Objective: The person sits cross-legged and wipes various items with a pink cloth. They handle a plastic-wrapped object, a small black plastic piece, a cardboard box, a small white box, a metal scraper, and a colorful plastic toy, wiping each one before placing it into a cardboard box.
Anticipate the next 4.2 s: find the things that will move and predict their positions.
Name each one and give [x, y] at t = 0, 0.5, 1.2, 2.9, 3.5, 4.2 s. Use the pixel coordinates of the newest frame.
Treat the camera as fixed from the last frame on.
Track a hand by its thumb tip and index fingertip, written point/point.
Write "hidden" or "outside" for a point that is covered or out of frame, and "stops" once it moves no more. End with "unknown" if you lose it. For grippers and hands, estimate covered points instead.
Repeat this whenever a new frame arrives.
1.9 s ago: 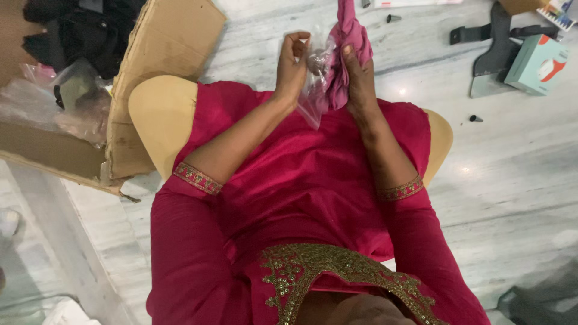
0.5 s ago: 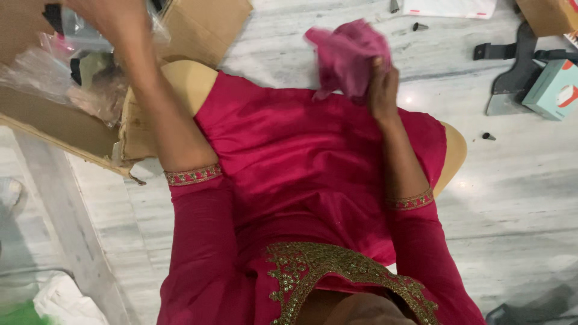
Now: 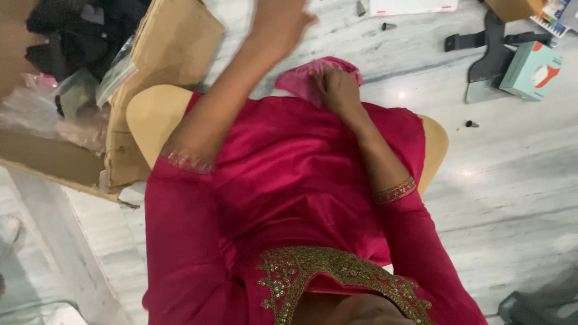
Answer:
pink cloth: [314, 78] [342, 75] [311, 75] [353, 80] [335, 67] [349, 53]
black plastic phone clamp: hidden hidden hidden outside [306, 43] [306, 36]
right hand: [313, 73]/[324, 79] [311, 89]/[318, 88] [311, 95]/[312, 78] [308, 90]/[306, 84] [348, 58]/[346, 65] [367, 61]/[365, 50]

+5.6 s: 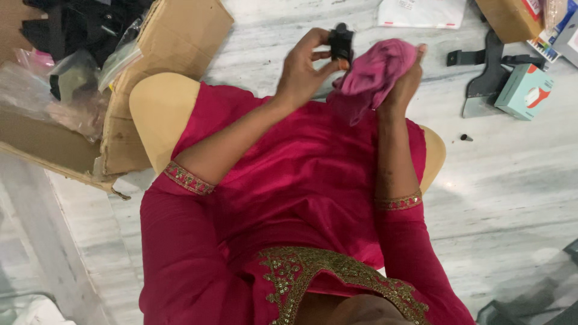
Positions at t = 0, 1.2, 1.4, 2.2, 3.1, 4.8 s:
pink cloth: [373, 77] [356, 73] [339, 77] [332, 81] [325, 92] [305, 100]
black plastic phone clamp: [340, 45] [330, 54] [316, 59] hidden [83, 129] [83, 129]
left hand: [349, 67]/[340, 44] [319, 41]/[336, 24] [303, 33]/[326, 37] outside outside [128, 27]/[120, 23]
right hand: [426, 50]/[393, 52] [330, 74]/[339, 64] [314, 83]/[329, 73] [326, 77]/[335, 86] [318, 79]/[333, 87] [329, 64]/[319, 82]

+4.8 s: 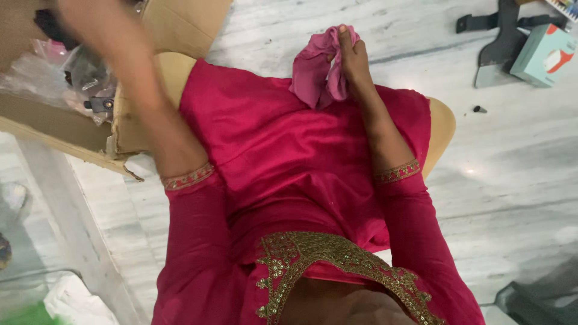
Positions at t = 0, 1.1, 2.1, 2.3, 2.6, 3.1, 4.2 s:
pink cloth: [320, 69] [324, 64] [323, 41] [323, 40] [321, 42] [381, 35] [355, 50]
blue and white glue bottle with red cap: hidden hidden hidden hidden hidden [307, 31] [378, 37]
clear bag of wooden sticks: hidden hidden hidden hidden [477, 2] [290, 10] [320, 23]
left hand: outside [426, 174]/[435, 169] unknown
right hand: [344, 26]/[334, 48] [322, 32]/[334, 42] [315, 46]/[323, 49] [314, 45]/[324, 48] [316, 50]/[325, 43] [407, 31]/[392, 49] [398, 12]/[382, 29]

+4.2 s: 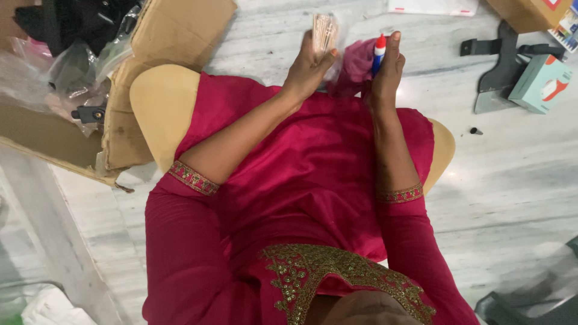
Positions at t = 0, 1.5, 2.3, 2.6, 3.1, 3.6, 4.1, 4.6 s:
pink cloth: [356, 67] [387, 48] [407, 43] [332, 41] [373, 53] [313, 42] [348, 80] [369, 69]
clear bag of wooden sticks: [325, 38] [288, 10] [336, 52] [341, 63] [352, 84] [344, 86] [321, 63] [338, 45]
left hand: [334, 50]/[321, 24] outside [335, 48]/[328, 27] [343, 74]/[348, 66] [357, 80]/[358, 76] [339, 64]/[346, 47] [308, 16]/[307, 10] [319, 26]/[304, 7]
right hand: [400, 35]/[382, 49] [412, 56]/[399, 53] [421, 60]/[400, 46] [343, 74]/[332, 43] [407, 38]/[396, 43] [357, 69]/[342, 56] [341, 83]/[341, 65] [417, 39]/[402, 39]

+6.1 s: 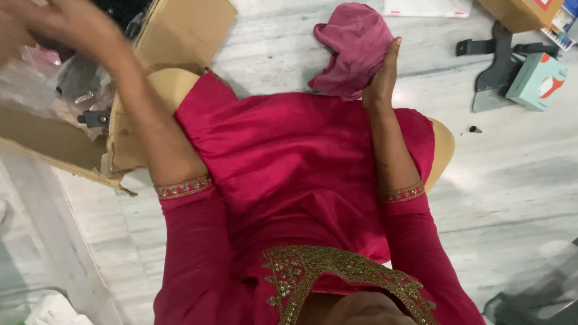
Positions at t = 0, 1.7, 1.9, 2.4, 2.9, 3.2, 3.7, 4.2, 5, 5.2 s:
pink cloth: [352, 51] [381, 57] [397, 66] [369, 66] [353, 47] [375, 76] [429, 52] [338, 82] [407, 61] [400, 86]
small brown box with red attention label: [522, 14] outside outside [349, 62] [316, 44] [362, 61] [341, 50] [357, 59] [351, 44] [361, 50]
left hand: outside outside outside [330, 28]/[323, 10] [305, 11]/outside [332, 29]/[320, 6] [314, 6]/[300, 1] [336, 22]/[325, 10] [284, 0]/[280, 3] [304, 7]/outside
right hand: [402, 41]/[382, 29] [422, 35]/[404, 31] [442, 42]/[424, 40] [329, 112]/[334, 70] [327, 102]/[327, 71] [395, 56]/[424, 29] [467, 47]/[477, 18] [329, 74]/[343, 39] [393, 40]/[416, 15] [395, 44]/[402, 23]

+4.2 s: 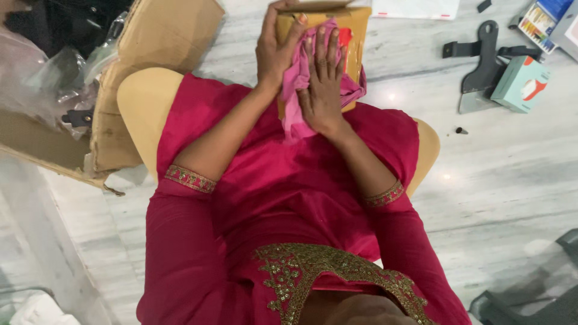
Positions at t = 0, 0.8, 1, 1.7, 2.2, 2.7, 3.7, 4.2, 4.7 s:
pink cloth: [312, 79] [378, 59] [373, 84] [373, 38] [396, 65] [357, 64] [327, 80] [388, 36] [326, 87]
small brown box with red attention label: [325, 56] [314, 42] [324, 48] [340, 109] [340, 94] [329, 83] [319, 52] [321, 43] [326, 33]
left hand: [306, 20]/[296, 7] outside [273, 4]/outside [327, 47]/[332, 34] [347, 140]/[346, 60] [344, 99]/[331, 33] [313, 43]/[304, 26] [280, 19]/[284, 4] [260, 20]/[284, 13]
right hand: [303, 71]/[314, 37] [364, 38]/[385, 14] [366, 42]/[373, 22] [348, 50]/[348, 33] [381, 53]/[375, 30] [364, 61]/[348, 46] [304, 77]/[324, 47] [390, 47]/[378, 38] [305, 116]/[324, 77]

